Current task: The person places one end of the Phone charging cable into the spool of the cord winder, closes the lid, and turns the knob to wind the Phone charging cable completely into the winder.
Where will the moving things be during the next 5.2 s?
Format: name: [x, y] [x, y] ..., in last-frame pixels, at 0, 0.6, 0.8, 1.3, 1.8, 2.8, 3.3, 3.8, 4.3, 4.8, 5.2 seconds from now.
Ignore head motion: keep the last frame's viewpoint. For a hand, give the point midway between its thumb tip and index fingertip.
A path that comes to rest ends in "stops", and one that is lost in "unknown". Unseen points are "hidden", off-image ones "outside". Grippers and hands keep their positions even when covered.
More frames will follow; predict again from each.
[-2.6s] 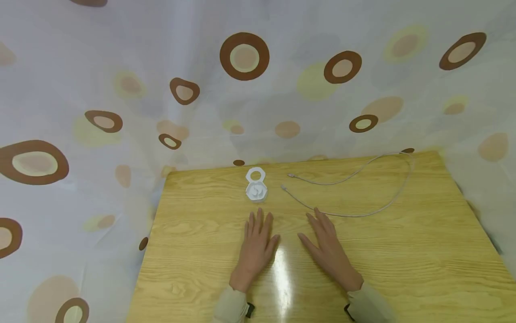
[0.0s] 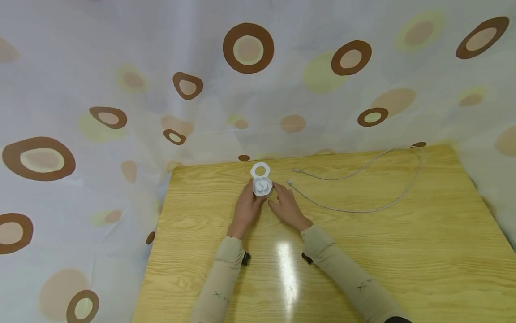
white hexagonal cord winder: [262, 186] [267, 196] [270, 202] [277, 216] [284, 225] [287, 228] stops
left hand: [265, 186] [272, 196] [275, 203] [280, 216] [285, 224] [286, 226] [285, 223] [284, 221] [290, 225] stops
right hand: [276, 190] [280, 198] [282, 204] [287, 216] [294, 224] [292, 229] stops

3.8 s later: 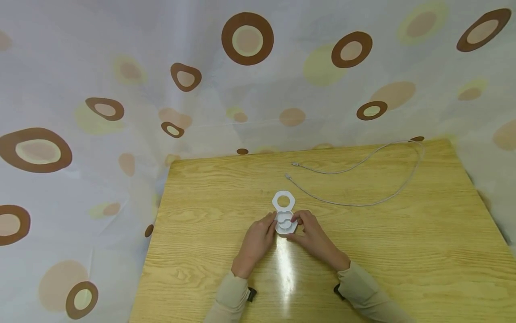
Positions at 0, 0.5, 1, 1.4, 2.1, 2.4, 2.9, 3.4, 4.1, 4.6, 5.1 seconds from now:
left hand: [283, 215] [288, 219] [288, 218] [287, 218] [280, 210] [279, 212] [279, 213] [280, 206] [283, 197] [288, 193] [287, 202]
right hand: [293, 226] [292, 223] [292, 223] [292, 223] [302, 218] [312, 210] [321, 199] [321, 199] [323, 205] [318, 206] [317, 204]

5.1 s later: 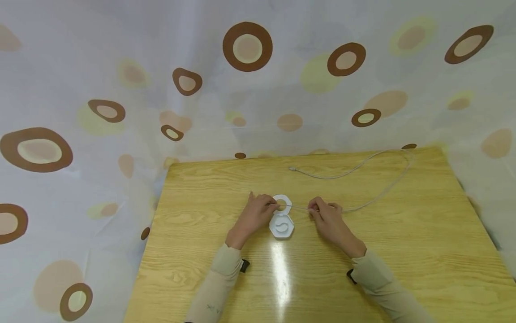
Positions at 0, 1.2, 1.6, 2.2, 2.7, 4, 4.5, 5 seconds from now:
light gray phone charging cable: [400, 176] [394, 181] [393, 181] [392, 182] [391, 184] stops
left hand: [284, 205] [279, 221] [278, 222] [278, 224] [278, 225] [278, 221] [279, 216] [290, 223]
right hand: [313, 208] [301, 219] [300, 219] [299, 220] [296, 223] stops

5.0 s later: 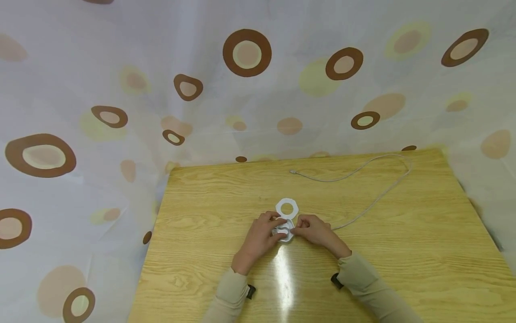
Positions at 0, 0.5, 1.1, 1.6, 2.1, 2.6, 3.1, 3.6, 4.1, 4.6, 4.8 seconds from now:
left hand: [291, 226] [291, 226] [290, 226] [291, 225] [290, 226] [290, 225] [289, 222] [278, 218] [279, 223] [279, 221] [274, 216]

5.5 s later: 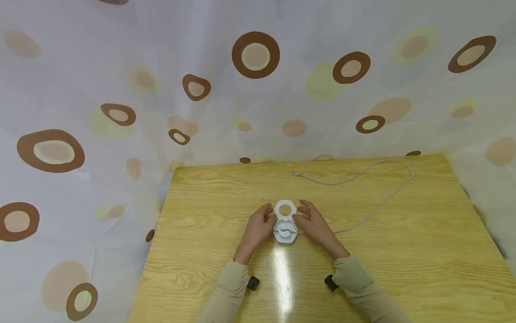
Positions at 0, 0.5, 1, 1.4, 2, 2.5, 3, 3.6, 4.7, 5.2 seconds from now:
left hand: [278, 206] [281, 206] [282, 206] [280, 206] [276, 212] [276, 218] [279, 226] stops
right hand: [302, 205] [301, 205] [299, 207] [301, 205] [303, 208] [302, 215] [301, 221] [298, 225] [298, 225] [292, 226]

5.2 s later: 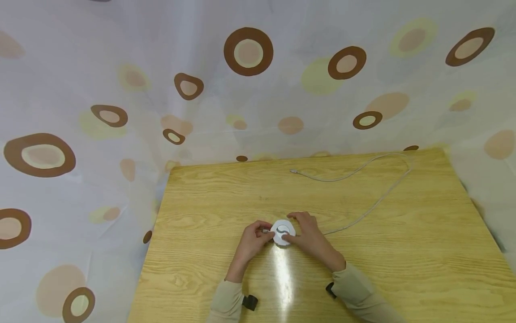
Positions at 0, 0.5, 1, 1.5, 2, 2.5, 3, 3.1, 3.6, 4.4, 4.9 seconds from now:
light gray phone charging cable: [391, 188] [391, 189] [391, 189] [390, 192] [383, 195] [382, 196] [381, 197] [381, 197] [374, 201] [368, 207] [367, 208]
left hand: [279, 227] [279, 228] [276, 227] [272, 227] [266, 228] [273, 228] [280, 229] [280, 229] [271, 230] [263, 229] [278, 229]
right hand: [290, 224] [280, 230] [280, 230] stops

